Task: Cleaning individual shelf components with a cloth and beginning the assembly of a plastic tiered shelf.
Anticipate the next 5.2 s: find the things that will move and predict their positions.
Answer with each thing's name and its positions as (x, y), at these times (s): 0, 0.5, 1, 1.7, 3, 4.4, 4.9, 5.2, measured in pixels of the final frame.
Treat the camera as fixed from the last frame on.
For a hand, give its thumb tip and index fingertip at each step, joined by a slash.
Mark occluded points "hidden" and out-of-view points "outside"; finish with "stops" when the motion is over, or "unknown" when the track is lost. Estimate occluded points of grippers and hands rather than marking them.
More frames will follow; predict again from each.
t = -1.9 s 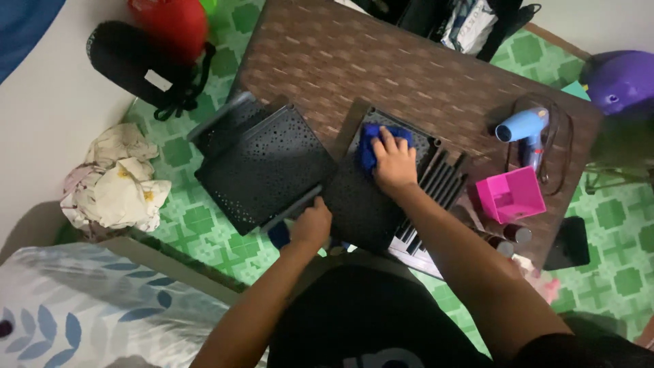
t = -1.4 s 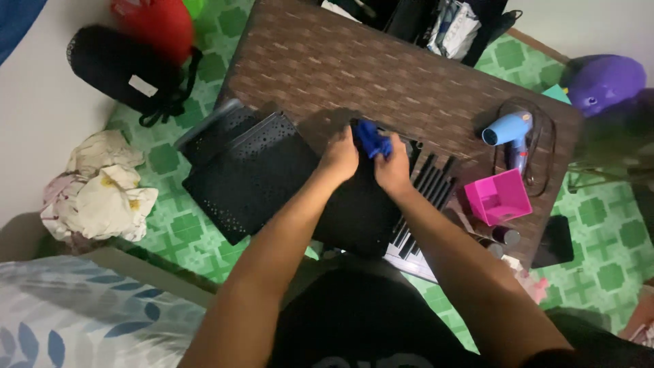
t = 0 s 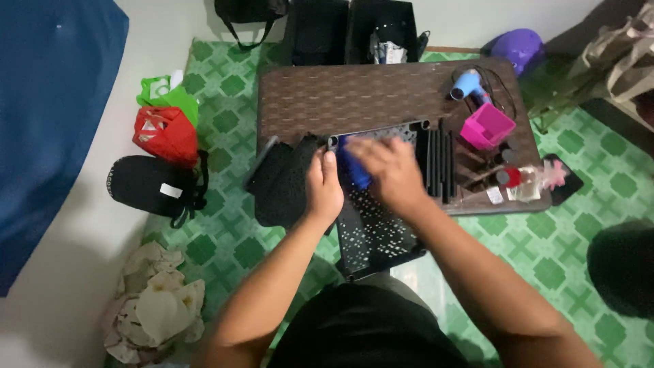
blue cleaning cloth: (355, 164) (440, 178) (387, 185) (412, 178) (377, 194) (382, 204) (523, 120) (427, 187)
black perforated shelf tray with wheels: (382, 202) (366, 199) (406, 180) (337, 145) (365, 153) (412, 184) (383, 175) (439, 170)
left hand: (330, 154)/(337, 148) (324, 170)/(314, 147) (356, 188)/(358, 181) (279, 144)/(276, 136) (337, 176)/(353, 158) (371, 209)/(378, 202) (354, 202)/(357, 187) (393, 221)/(406, 180)
right hand: (368, 169)/(351, 142) (446, 185)/(441, 162) (396, 192)/(384, 175) (421, 198)/(411, 178) (392, 220)/(383, 188) (393, 222)/(374, 189) (526, 126)/(524, 113) (417, 185)/(415, 168)

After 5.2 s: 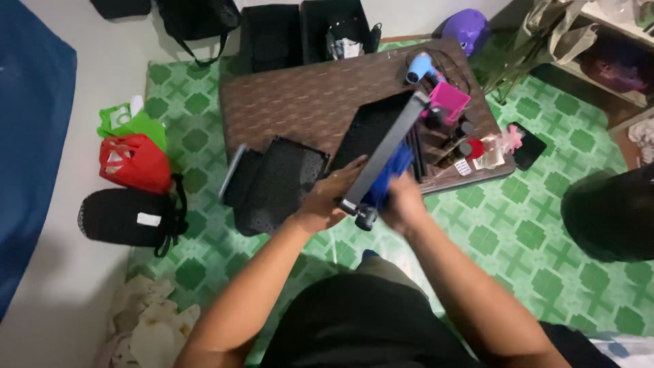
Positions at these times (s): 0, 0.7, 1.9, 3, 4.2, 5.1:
blue cleaning cloth: (390, 174) (413, 112) (374, 106) (357, 147) (344, 172) (344, 172)
black perforated shelf tray with wheels: (378, 148) (367, 81) (321, 60) stops
black perforated shelf tray: (280, 186) (280, 186) (280, 196) (317, 120) (269, 150) (266, 169)
black shelf rod: hidden hidden hidden hidden (386, 130) (365, 105)
left hand: (358, 208)/(365, 168) (315, 130)/(307, 101) (237, 234)/(234, 242) (286, 181)/(267, 176) (269, 195)/(256, 194) (273, 213)/(269, 224)
right hand: (381, 173)/(377, 157) (403, 126)/(402, 123) (374, 111)/(377, 102) (342, 163)/(339, 149) (381, 137)/(384, 133) (358, 117)/(361, 112)

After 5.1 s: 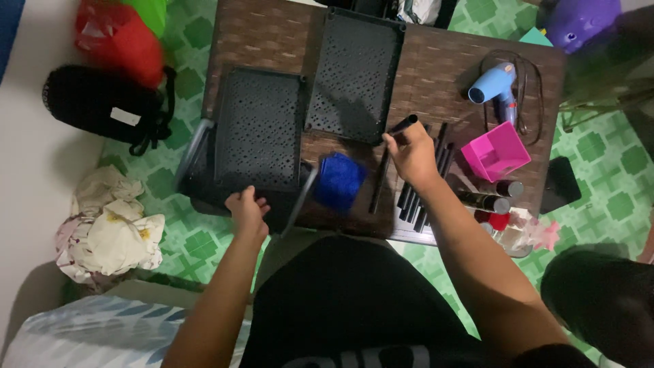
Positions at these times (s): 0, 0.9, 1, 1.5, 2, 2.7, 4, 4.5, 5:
black perforated shelf tray with wheels: (354, 77) (354, 77) (354, 77) (375, 82) (406, 75) (428, 104) (473, 121) (564, 208) (531, 267)
black shelf rod: (402, 126) (395, 128) (393, 129) (339, 105) (325, 98) (324, 122) (335, 105) (334, 135) (320, 139)
left hand: (249, 186)/(244, 191) (393, 148)/(389, 123) (391, 141)/(387, 126) (372, 132)/(370, 127) (356, 119)/(359, 116) (376, 145)/(373, 138) (355, 92)/(362, 119) (367, 106)/(370, 141) (393, 128)/(392, 155)
right hand: (386, 137)/(393, 133) (395, 147)/(394, 140) (393, 150)/(394, 139) (368, 158)/(382, 136) (374, 151)/(385, 141) (385, 160)/(399, 151) (388, 160)/(408, 153) (445, 174)/(448, 134) (468, 160)/(449, 140)

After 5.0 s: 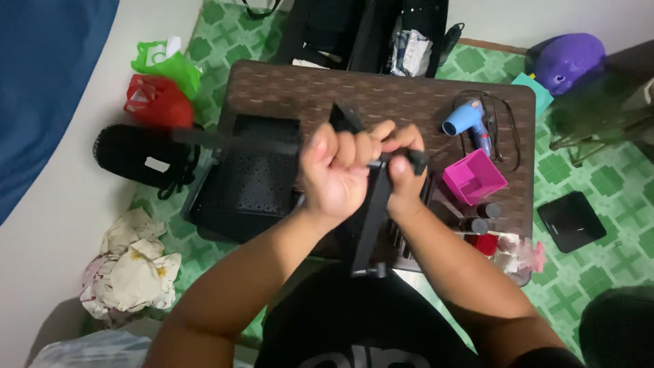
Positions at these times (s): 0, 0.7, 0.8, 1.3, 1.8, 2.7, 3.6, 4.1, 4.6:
black perforated shelf tray with wheels: (366, 194) (331, 140) (319, 129) (277, 113) (309, 104) (309, 101) (263, 101) (265, 106) (257, 97)
black shelf rod: (268, 145) (256, 48) (229, 41) (185, 54) (230, 38) (243, 25) (147, 69) (161, 48) (170, 49)
black shelf rod: (361, 214) (361, 214) (380, 178) (440, 152) (382, 122) (369, 146) (384, 146) (397, 117) (413, 147)
left hand: (320, 133)/(330, 159) (290, 140)/(292, 150) (280, 142)/(286, 140) (278, 159)/(258, 133) (311, 138)/(283, 133) (307, 135)/(287, 126) (330, 163)/(345, 151) (339, 157)/(346, 170) (341, 159)/(345, 171)
right hand: (399, 163)/(390, 152) (373, 198)/(381, 196) (363, 209)/(374, 199) (416, 164)/(419, 155) (379, 136)/(368, 152) (345, 165)/(343, 166) (356, 176)/(355, 171) (388, 117)/(395, 148) (403, 124)/(400, 156)

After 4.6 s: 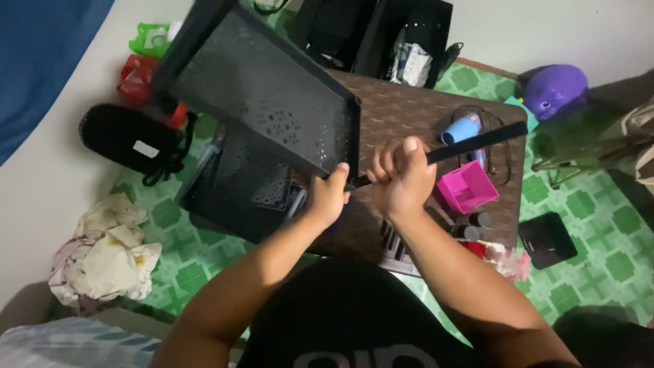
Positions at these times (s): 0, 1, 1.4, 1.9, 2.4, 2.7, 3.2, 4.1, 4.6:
black perforated shelf tray with wheels: (268, 94) (269, 83) (314, 115) (317, 137) (341, 163) (371, 137) (328, 129) (339, 123) (354, 116)
black shelf rod: (189, 36) (196, 24) (255, 31) (251, 43) (326, 60) (404, 66) hidden hidden hidden
black shelf rod: (445, 153) (431, 127) (373, 125) (254, 157) (278, 189) (309, 127) (274, 78) (289, 74) (282, 75)
black shelf rod: hidden hidden (391, 208) (394, 194) (393, 165) (416, 157) (429, 152) (423, 134) (410, 162)
left hand: (345, 164)/(346, 176) (344, 148)/(353, 168) (327, 158)/(339, 163) (288, 180)/(293, 160) (295, 172)/(309, 171) (309, 194)/(338, 173) (321, 171)/(321, 155) (334, 173)/(328, 151) (335, 176)/(332, 178)
right hand: (414, 136)/(407, 166) (373, 169)/(369, 169) (409, 171)/(399, 171) (383, 213)/(392, 216) (380, 185)/(385, 181) (384, 178)/(393, 174) (403, 166)/(405, 168) (406, 151)/(391, 168) (384, 186)/(386, 188)

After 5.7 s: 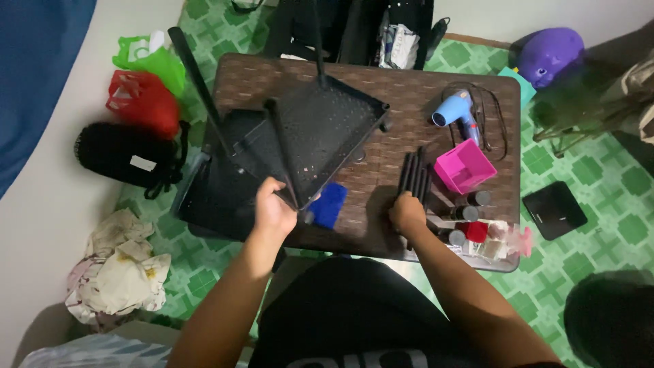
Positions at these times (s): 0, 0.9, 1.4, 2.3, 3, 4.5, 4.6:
black perforated shelf tray with wheels: (310, 138) (325, 119) (280, 132) (283, 127) (282, 122) (293, 113) (311, 112)
black shelf rod: (319, 43) (464, 67) (377, 53) (411, 72) (417, 76) (434, 89) hidden
black shelf rod: (201, 92) (218, 59) (228, 40) (261, 34) hidden hidden hidden
black shelf rod: (283, 151) (247, 52) (167, 75) (201, 63) (203, 56) (225, 41) hidden
black shelf rod: (405, 184) (439, 130) (426, 123) (402, 128) (407, 133) (404, 135) (401, 145)
left hand: (280, 180)/(297, 172) (291, 194)/(308, 158) (310, 168)/(316, 149) (312, 164)/(309, 158) (315, 163)/(311, 150) (326, 158)/(322, 149) (332, 160)/(332, 154)
right hand: (396, 205)/(404, 199) (390, 159)/(395, 160) (406, 147)/(401, 147) (372, 158)/(366, 174) (373, 159)/(372, 176) (382, 147)/(375, 148) (364, 171)/(356, 167)

